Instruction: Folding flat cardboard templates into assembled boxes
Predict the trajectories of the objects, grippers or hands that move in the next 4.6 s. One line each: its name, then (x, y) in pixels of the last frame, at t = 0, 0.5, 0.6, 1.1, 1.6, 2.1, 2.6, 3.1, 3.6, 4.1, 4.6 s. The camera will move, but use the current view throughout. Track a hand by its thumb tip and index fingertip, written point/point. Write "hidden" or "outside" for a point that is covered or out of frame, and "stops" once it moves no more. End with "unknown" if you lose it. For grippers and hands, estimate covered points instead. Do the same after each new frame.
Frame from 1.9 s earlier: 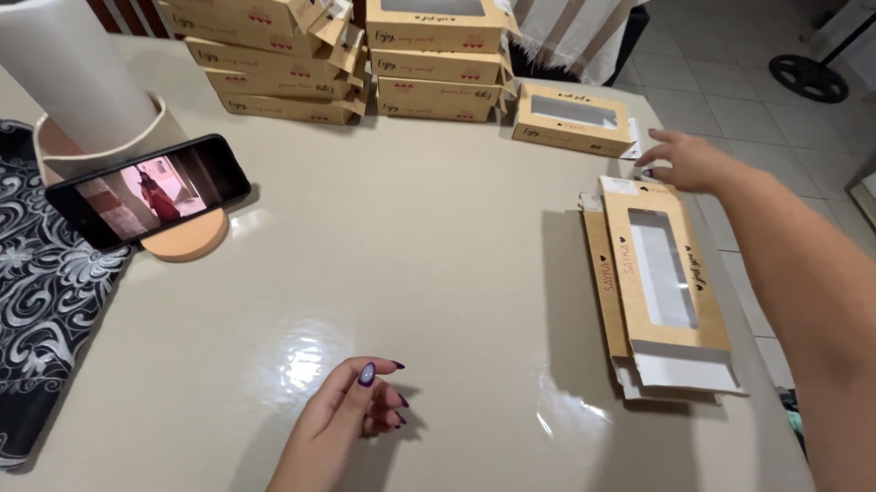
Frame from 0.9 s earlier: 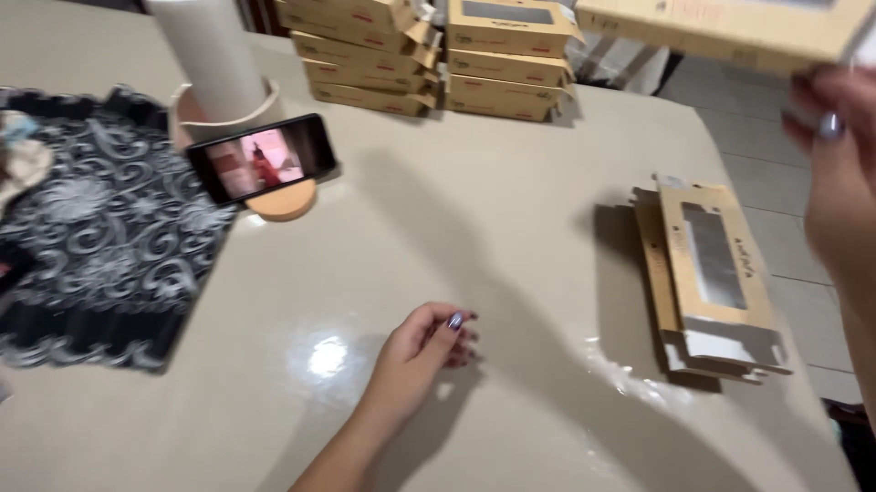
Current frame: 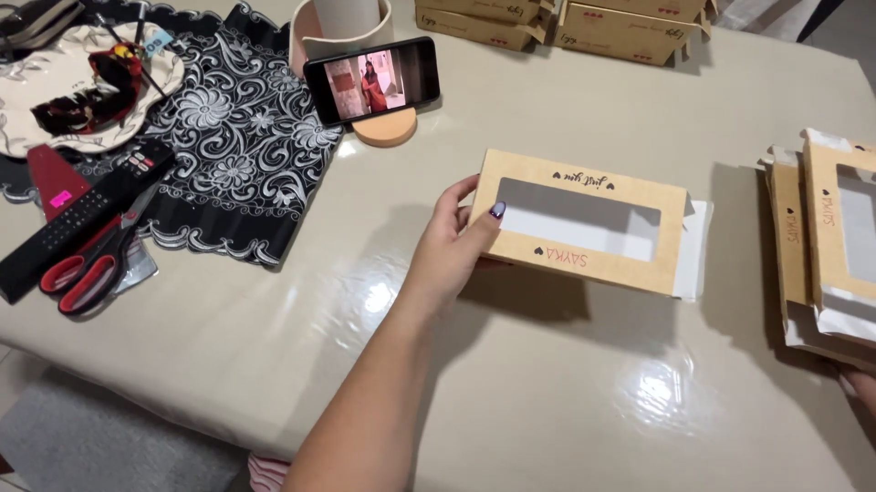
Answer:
kraft window box with barcode sticker: (582, 223) (569, 218) (569, 218) (573, 226) (578, 225) (619, 246) (643, 257) (627, 237) (620, 255) (607, 245) (620, 249)
left hand: (496, 211)/(475, 181) (491, 206)/(469, 184) (492, 206)/(470, 184) (490, 204)/(480, 183) (497, 207)/(481, 166) (520, 235)/(537, 199) (569, 299)/(556, 234) (540, 250)/(533, 206) (539, 280)/(526, 244) (517, 252)/(493, 232) (551, 271)/(520, 261)

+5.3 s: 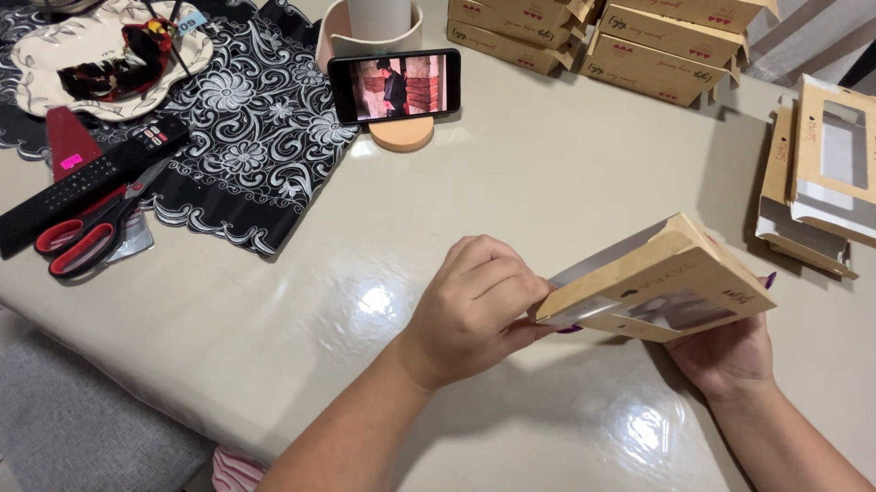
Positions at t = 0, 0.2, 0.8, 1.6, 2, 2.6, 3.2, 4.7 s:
kraft window box with barcode sticker: (657, 283) (656, 271) (640, 254) (649, 240) (637, 304) (630, 313) (621, 322) (579, 379)
left hand: (566, 320)/(542, 299) (562, 313)/(548, 287) (553, 288)/(518, 293) (511, 291)/(525, 253) (543, 280)/(538, 224) (532, 261)/(533, 224) (513, 268)/(542, 258) (537, 292)/(554, 292)
right hand: (725, 278)/(692, 246) (794, 300)/(686, 244) (714, 314)/(692, 261) (725, 299)/(694, 266) (717, 302)/(690, 271) (700, 297)/(675, 275) (693, 294)/(674, 271) (665, 319)/(656, 285)

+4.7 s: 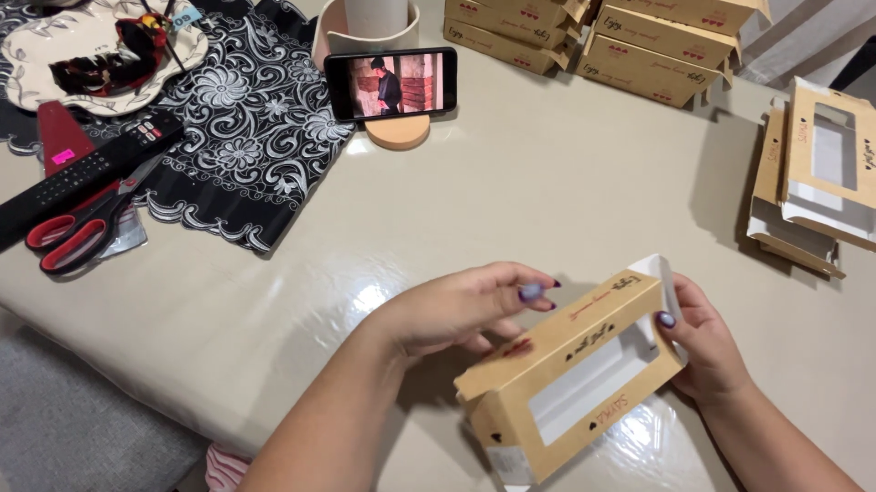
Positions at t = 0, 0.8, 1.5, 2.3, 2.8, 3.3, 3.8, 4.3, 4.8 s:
kraft window box with barcode sticker: (575, 376) (585, 341) (571, 369) (578, 312) (579, 312) (579, 312) (579, 313) (585, 313) (582, 338)
left hand: (535, 289)/(551, 289) (560, 339)/(554, 305) (551, 283)/(558, 285) (553, 284)/(567, 282) (555, 285)/(568, 284) (556, 287)/(569, 287) (556, 288)/(572, 290) (556, 288)/(569, 291) (564, 302)/(573, 306)
right hand: (660, 317)/(651, 283) (741, 293)/(647, 257) (609, 376)/(584, 376) (609, 368)/(580, 352) (609, 369)/(578, 351) (611, 371)/(580, 352) (612, 371)/(581, 350) (609, 372)/(577, 353) (625, 345)/(577, 355)

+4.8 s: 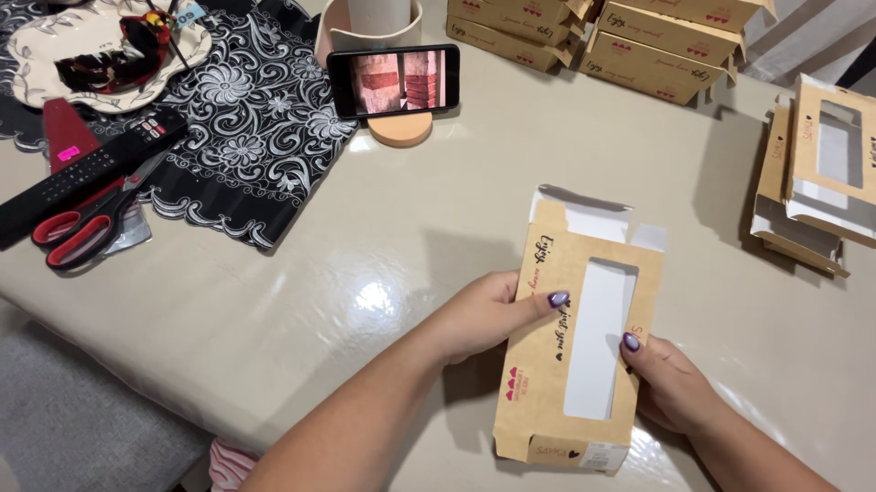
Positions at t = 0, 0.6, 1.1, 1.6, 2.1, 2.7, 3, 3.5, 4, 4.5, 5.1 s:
kraft window box with barcode sticker: (582, 335) (568, 308) (572, 290) outside (863, 128) (831, 121) stops
kraft window box printed Made With Love: (680, 10) (680, 10) (680, 10) (680, 10) (680, 10) (680, 10) (680, 10) (654, 104) (631, 188) (611, 263) (601, 271)
left hand: (563, 298)/(572, 302) (535, 254)/(547, 266) (557, 284)/(568, 286) (557, 290)/(568, 297) (549, 288)/(564, 293) (541, 297)/(549, 286) (542, 302)/(545, 288) (546, 306)/(536, 304) (505, 244)/(511, 219) (529, 283)/(525, 233) (547, 282)/(529, 210)
right hand: (624, 341)/(576, 352) (609, 367)/(578, 357) (620, 344)/(592, 316) outside outside (816, 86)/(824, 68) (660, 77)/(693, 21) unknown

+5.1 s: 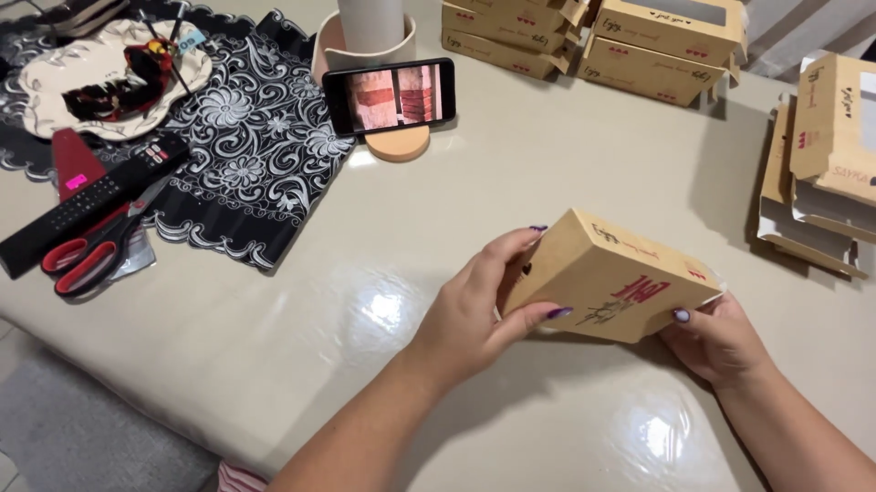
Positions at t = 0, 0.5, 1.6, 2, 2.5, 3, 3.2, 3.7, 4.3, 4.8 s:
kraft window box printed Made With Love: (612, 280) (625, 276) (618, 278) (616, 275) (616, 266) (634, 267) (633, 260) (617, 345) (622, 353) (633, 266)
left hand: (551, 308)/(532, 234) (527, 293)/(516, 255) (519, 303)/(528, 262) (522, 296)/(516, 263) (518, 277)/(497, 253) (543, 320)/(549, 284) (544, 304)/(523, 277) (535, 310)/(555, 272) (541, 344)/(567, 328) (546, 307)/(536, 259)
right hand: (677, 316)/(660, 264) (697, 318)/(700, 275) (687, 317)/(686, 268) (685, 314)/(682, 268) (685, 310)/(680, 257) (708, 298)/(690, 255) (708, 305)/(692, 254) (714, 309)/(670, 275) (697, 308)/(663, 282) (723, 280)/(710, 241)

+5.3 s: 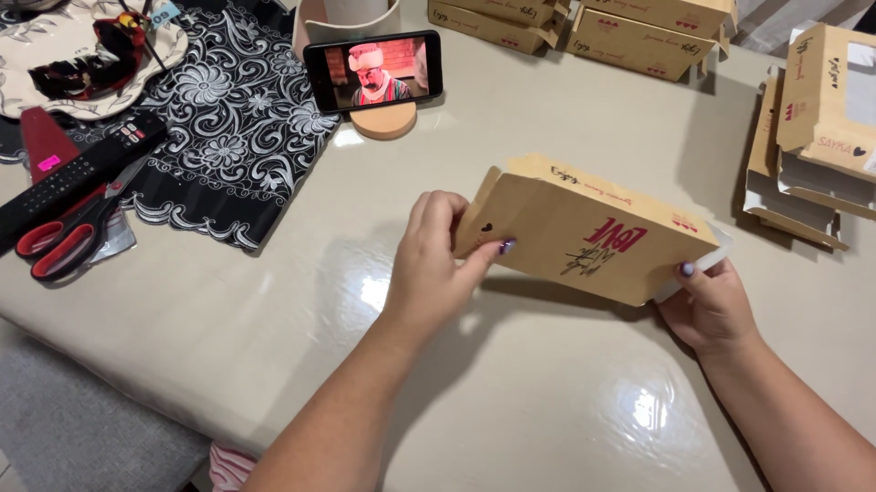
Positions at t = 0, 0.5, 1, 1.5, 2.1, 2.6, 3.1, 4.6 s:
kraft window box printed Made With Love: (591, 232) (586, 226) (547, 280) (571, 327) (591, 289) (614, 290) (593, 299) (596, 263)
left hand: (500, 246)/(468, 221) (498, 235)/(474, 210) (492, 230)/(457, 183) (561, 281)/(527, 243) (558, 286)/(519, 238) (562, 294)/(572, 258) (561, 305)/(550, 278) (540, 255)/(547, 253)
right hand: (683, 268)/(672, 219) (679, 271)/(656, 229) (647, 311)/(611, 284) (593, 311)/(580, 294) (624, 285)/(612, 283) (675, 314)/(613, 284) (621, 340)/(585, 283) (596, 334)/(589, 326)

